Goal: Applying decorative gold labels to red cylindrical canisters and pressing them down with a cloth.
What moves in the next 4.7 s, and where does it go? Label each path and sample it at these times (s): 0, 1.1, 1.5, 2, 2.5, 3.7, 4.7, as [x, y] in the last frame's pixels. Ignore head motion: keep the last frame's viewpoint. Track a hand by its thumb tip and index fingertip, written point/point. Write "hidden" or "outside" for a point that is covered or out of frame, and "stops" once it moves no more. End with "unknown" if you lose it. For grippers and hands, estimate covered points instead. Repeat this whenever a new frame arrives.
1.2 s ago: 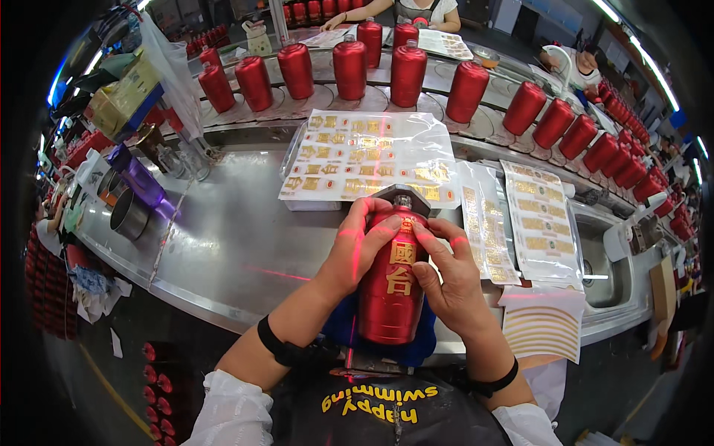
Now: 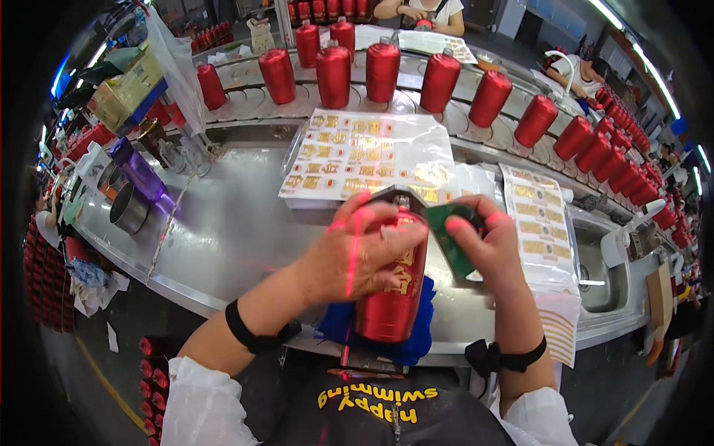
green squeegee card: [452, 236] [439, 282] [434, 282] [423, 284] hidden hidden hidden
gold label strip with green emblem: hidden hidden hidden hidden hidden [556, 239] [397, 306]
left hand: [401, 289]/[420, 234] [385, 349]/[370, 257] [389, 349]/[414, 303] [385, 341]/[407, 301] [376, 338]/[393, 295] [398, 298]/[415, 259] [365, 293]/[361, 297]
right hand: [448, 222]/[450, 210] [443, 265]/[441, 262] [437, 267]/[432, 265] [428, 270]/[424, 268] [573, 242]/[574, 230] [566, 229]/[570, 229] [448, 305]/[454, 307]

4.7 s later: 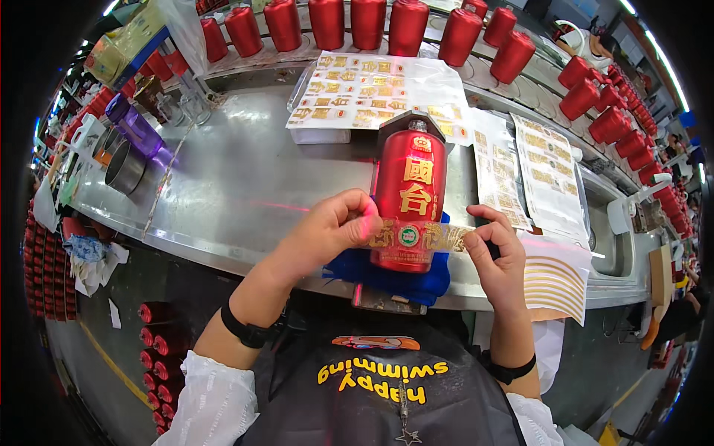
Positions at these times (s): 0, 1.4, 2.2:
left hand: [379, 218]/[375, 224] [377, 215]/[376, 218] [412, 239]/[376, 177]

